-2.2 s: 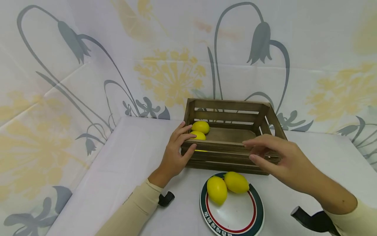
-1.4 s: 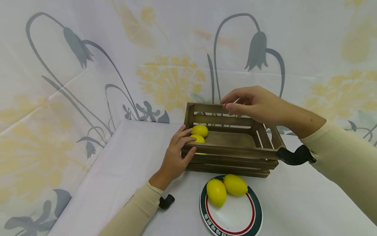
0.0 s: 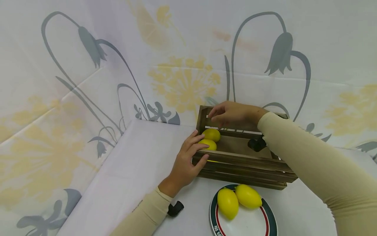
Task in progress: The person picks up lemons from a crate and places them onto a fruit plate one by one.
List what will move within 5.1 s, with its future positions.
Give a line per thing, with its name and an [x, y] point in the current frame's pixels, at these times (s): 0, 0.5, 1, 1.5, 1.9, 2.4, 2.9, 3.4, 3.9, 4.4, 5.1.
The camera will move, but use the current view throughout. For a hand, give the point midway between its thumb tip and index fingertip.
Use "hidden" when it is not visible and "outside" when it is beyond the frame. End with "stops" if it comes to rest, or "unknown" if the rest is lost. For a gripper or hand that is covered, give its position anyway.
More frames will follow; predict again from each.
yellow lemon: [211, 136] [211, 136] [211, 135] [213, 135] [216, 136] [216, 138] [217, 138] [217, 139] [217, 137] [219, 136] [220, 130]
right hand: [212, 120] [210, 126] [210, 129] [211, 130] [215, 131] [216, 135] [217, 137] [215, 137] [216, 137] [218, 135] [219, 128]

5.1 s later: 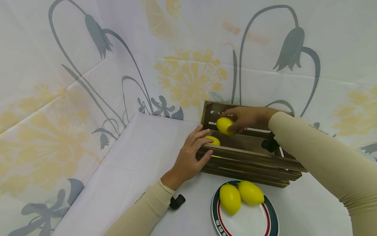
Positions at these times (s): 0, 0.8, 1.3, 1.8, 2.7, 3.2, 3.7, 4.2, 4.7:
yellow lemon: [226, 126] [228, 124] [232, 124] [238, 126] [249, 135] [252, 146] [254, 157] [255, 169] [253, 173]
right hand: [224, 125] [226, 123] [230, 123] [238, 125] [250, 135] [254, 145] [257, 156] [258, 168] [258, 171]

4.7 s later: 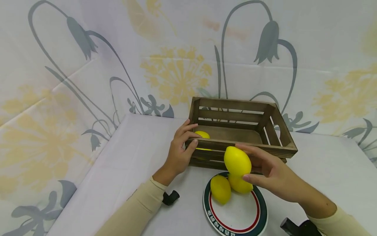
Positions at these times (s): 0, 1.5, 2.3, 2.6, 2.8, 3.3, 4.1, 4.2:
yellow lemon: [237, 162] [250, 168] [251, 170] [248, 175] [247, 179] [243, 188] [238, 195] [239, 195]
right hand: [241, 160] [251, 165] [250, 166] [247, 171] [246, 176] [240, 184] [235, 192] [235, 192]

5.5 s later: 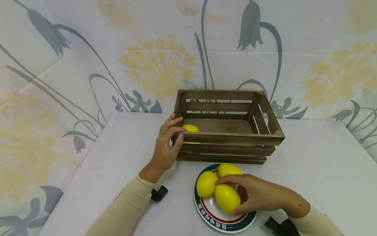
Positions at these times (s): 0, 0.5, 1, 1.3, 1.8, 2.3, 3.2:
right hand: [224, 196] [225, 196] [227, 186] [234, 173] [233, 143] [226, 116] [201, 98]

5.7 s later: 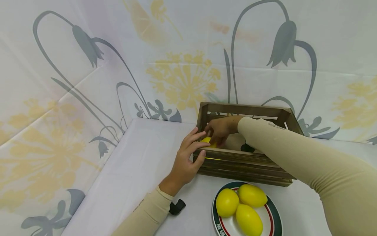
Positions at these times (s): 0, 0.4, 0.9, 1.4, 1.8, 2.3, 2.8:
yellow lemon: [209, 143] [211, 142] [213, 141] [215, 140] [215, 135] [216, 128] [216, 124]
right hand: [207, 140] [209, 139] [211, 137] [212, 137] [212, 133] [213, 125] [214, 122]

